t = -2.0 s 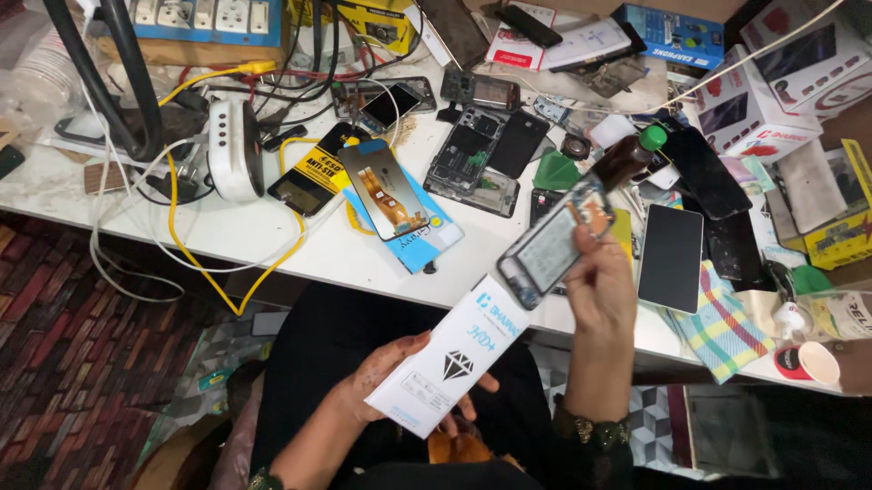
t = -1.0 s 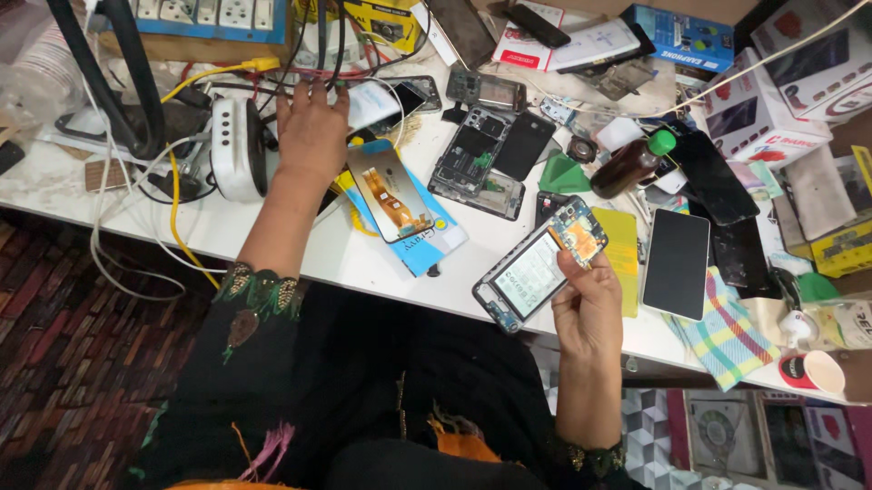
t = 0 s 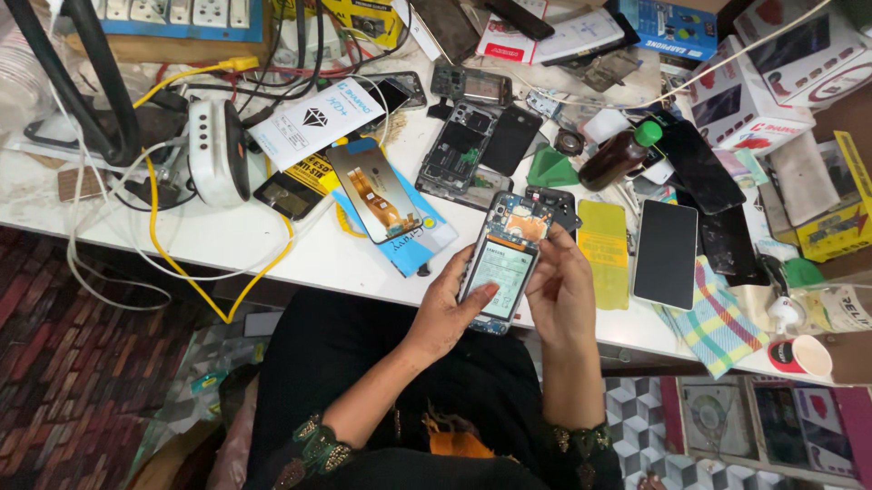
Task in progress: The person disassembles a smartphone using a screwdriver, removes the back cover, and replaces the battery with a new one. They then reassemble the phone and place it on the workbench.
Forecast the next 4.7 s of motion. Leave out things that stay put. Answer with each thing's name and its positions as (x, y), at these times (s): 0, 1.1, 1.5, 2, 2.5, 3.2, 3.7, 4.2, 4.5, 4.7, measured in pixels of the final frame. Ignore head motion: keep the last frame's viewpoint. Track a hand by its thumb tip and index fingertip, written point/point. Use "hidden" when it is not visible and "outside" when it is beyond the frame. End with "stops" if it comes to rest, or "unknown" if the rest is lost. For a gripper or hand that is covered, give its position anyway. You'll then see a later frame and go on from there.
opened smartphone with exposed battery: (503, 263) (511, 267) (511, 268) (511, 269) (515, 272) (518, 272) (520, 271) (513, 269) stops
left hand: (496, 286)/(486, 244) (499, 300)/(485, 254) (500, 300)/(485, 253) (501, 303)/(486, 254) (503, 313)/(490, 261) (504, 316)/(493, 261) (505, 314)/(495, 260) (499, 310)/(487, 256) stops
right hand: (557, 244)/(543, 216) (531, 249)/(534, 222) (529, 247)/(534, 219) (534, 258)/(534, 221) (541, 260)/(538, 230) (542, 261)/(542, 231) (549, 255)/(542, 232) (549, 252)/(538, 234) (537, 256)/(530, 225) (539, 257)/(532, 227)

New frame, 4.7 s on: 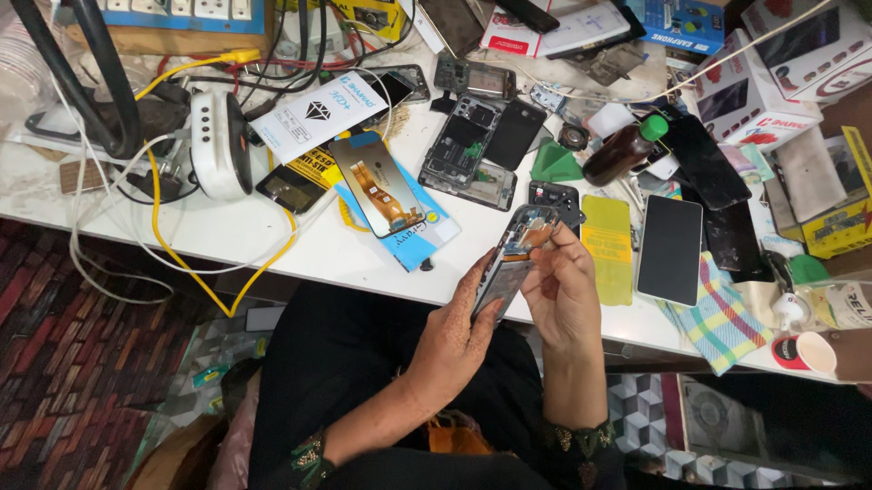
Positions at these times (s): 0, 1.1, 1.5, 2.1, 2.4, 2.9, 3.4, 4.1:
right hand: (542, 252)/(534, 222) (539, 250)/(534, 221) (541, 247)/(534, 222) (545, 249)/(532, 221) (539, 246)/(532, 225) (539, 251)/(533, 223) (547, 249)/(535, 232) (522, 244)/(514, 216)

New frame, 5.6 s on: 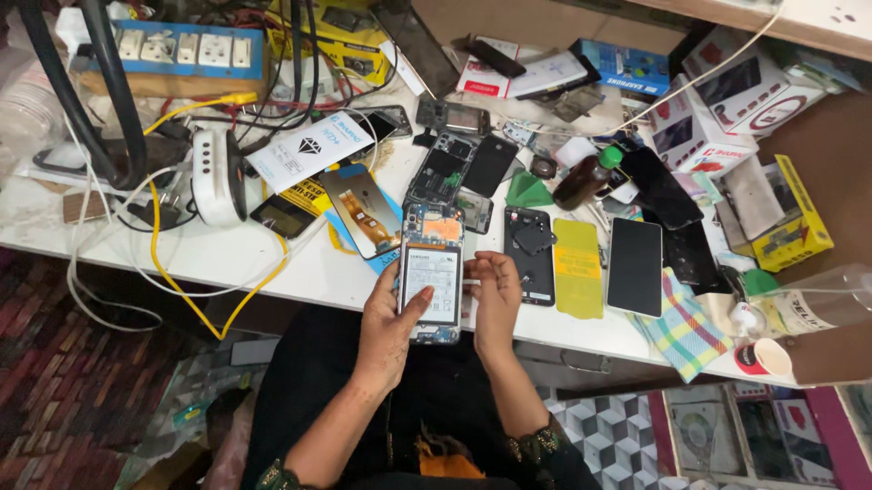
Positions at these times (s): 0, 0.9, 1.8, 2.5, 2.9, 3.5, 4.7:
opened smartphone with exposed battery: (432, 272) (481, 270) (502, 205) (384, 266) (249, 239) (194, 233) (184, 239)
replacement display panel with orange flex cable: (362, 211) (362, 211) (362, 211) (362, 211) (362, 211) (347, 197) (365, 213)
left hand: (431, 289)/(419, 255) (453, 285)/(449, 254) (462, 248)/(455, 217) (374, 272)/(387, 241) (253, 262)/(270, 225) (234, 265)/(242, 233) (253, 262)/(268, 236)
right hand: (485, 260)/(477, 258) (472, 267)/(471, 250) (471, 280)/(475, 253) (457, 281)/(445, 274) (455, 270)/(447, 268) (335, 248)/(365, 193) (366, 239)/(393, 196)

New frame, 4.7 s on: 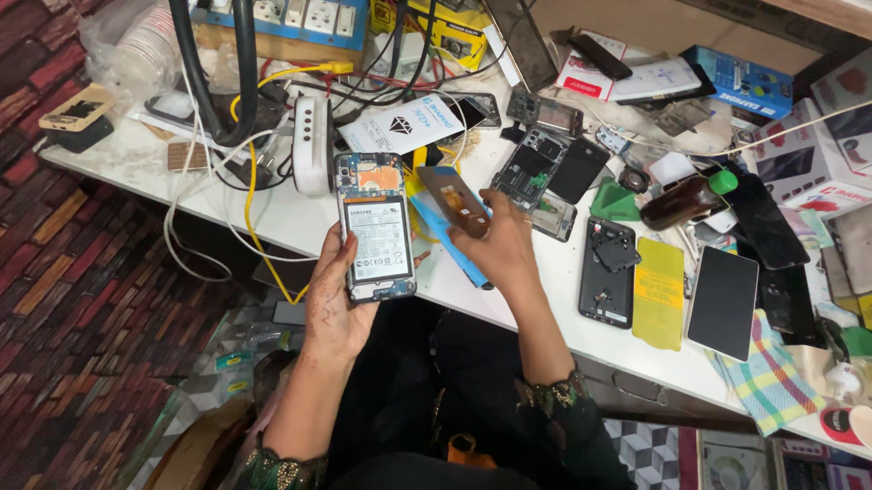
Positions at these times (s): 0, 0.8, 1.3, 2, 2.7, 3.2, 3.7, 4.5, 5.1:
opened smartphone with exposed battery: (375, 227) (442, 221) (449, 221) (462, 212) stops
replacement display panel with orange flex cable: (458, 206) (534, 214) (541, 225) (542, 226) (470, 251) (443, 252) (445, 271) (462, 208) (512, 236)
left hand: (350, 239)/(365, 214) (442, 223)/(434, 210) (455, 240)/(454, 211) (436, 260)/(418, 235) (408, 235)/(472, 203) (384, 238)/(449, 210) (388, 238)/(463, 223) (401, 162)/(479, 157) (447, 180)/(520, 184)
right hand: (451, 231)/(485, 191) (536, 242)/(564, 212) (541, 255)/(569, 224) (537, 256)/(564, 224) (476, 301)/(507, 242) (440, 313)/(478, 240) (514, 239)/(510, 230) (498, 302)/(495, 250) (518, 268)/(521, 256)

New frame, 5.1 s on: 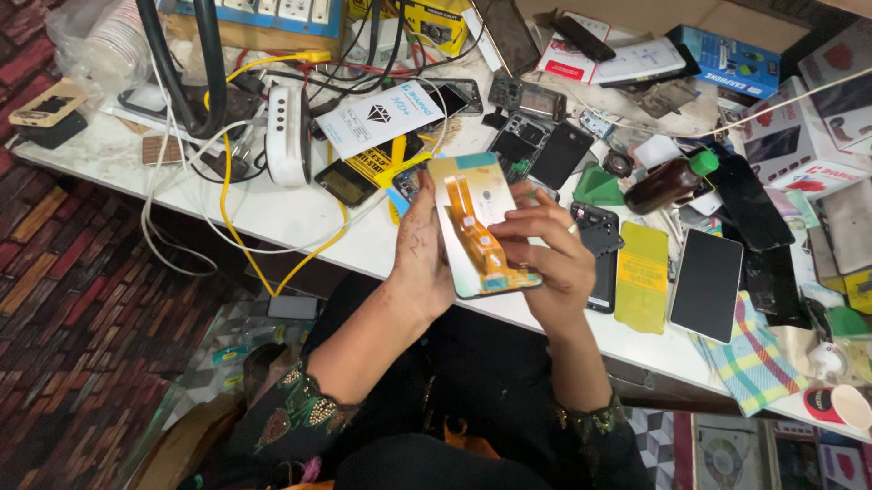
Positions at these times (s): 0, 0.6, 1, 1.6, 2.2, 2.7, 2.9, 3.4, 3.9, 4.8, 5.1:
replacement display panel with orange flex cable: (484, 225) (542, 254) (494, 279) (486, 300) (488, 274) (482, 293) (491, 300) (495, 300) (498, 298) stops
left hand: (417, 168)/(493, 171) (459, 277)/(472, 279) (430, 268)/(497, 282) (439, 287)/(501, 304) (442, 257)/(504, 277) (434, 276)/(505, 292) (444, 285)/(515, 302) (452, 286)/(514, 298) (457, 284)/(532, 308) (459, 282)/(531, 297) (458, 281)/(529, 295)
right hand: (492, 257)/(494, 244) (557, 245)/(560, 221) (512, 252)/(503, 236) (571, 216)/(498, 244) (518, 152)/(472, 178) (481, 191)/(465, 194) (467, 194)/(466, 183) (453, 185)/(438, 171) (433, 186)/(421, 176) (444, 191)/(420, 186) (456, 191)/(418, 187)

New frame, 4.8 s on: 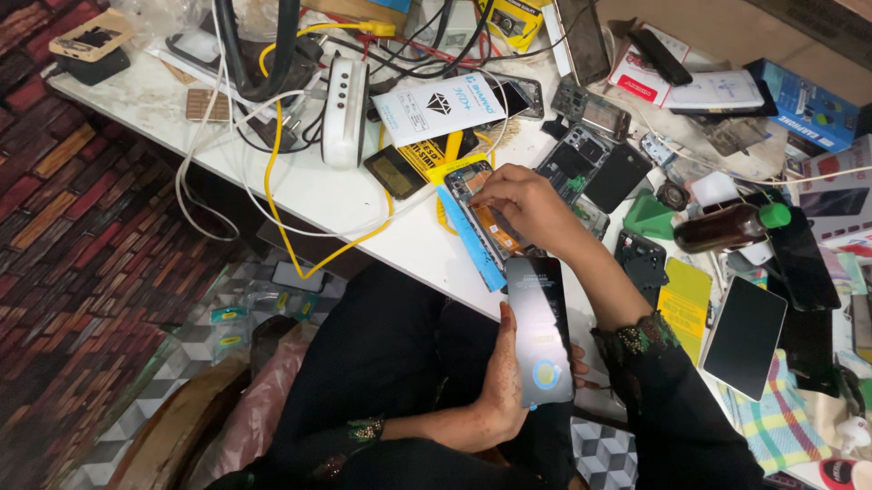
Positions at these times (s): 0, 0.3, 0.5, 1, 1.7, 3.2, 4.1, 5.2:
opened smartphone with exposed battery: (486, 212) (486, 212) (486, 212) (486, 212) (486, 212) (486, 212) (486, 212) (483, 231)
replacement display panel with orange flex cable: (540, 329) (540, 329) (540, 328) (538, 330) (534, 329) (536, 318) (625, 322) (549, 231)
left hand: (497, 308)/(570, 336) (496, 307)/(568, 334) (495, 306)/(566, 330) (495, 305)/(567, 329) (490, 307)/(560, 331) (503, 326)/(517, 312) (484, 279)/(488, 256) (465, 232)/(473, 223)
right hand: (497, 209)/(473, 199) (510, 211)/(472, 200) (509, 213)/(470, 203) (504, 215)/(472, 207) (517, 218)/(479, 201) (511, 327)/(571, 273) (635, 326)/(639, 271) (559, 221)/(554, 196)

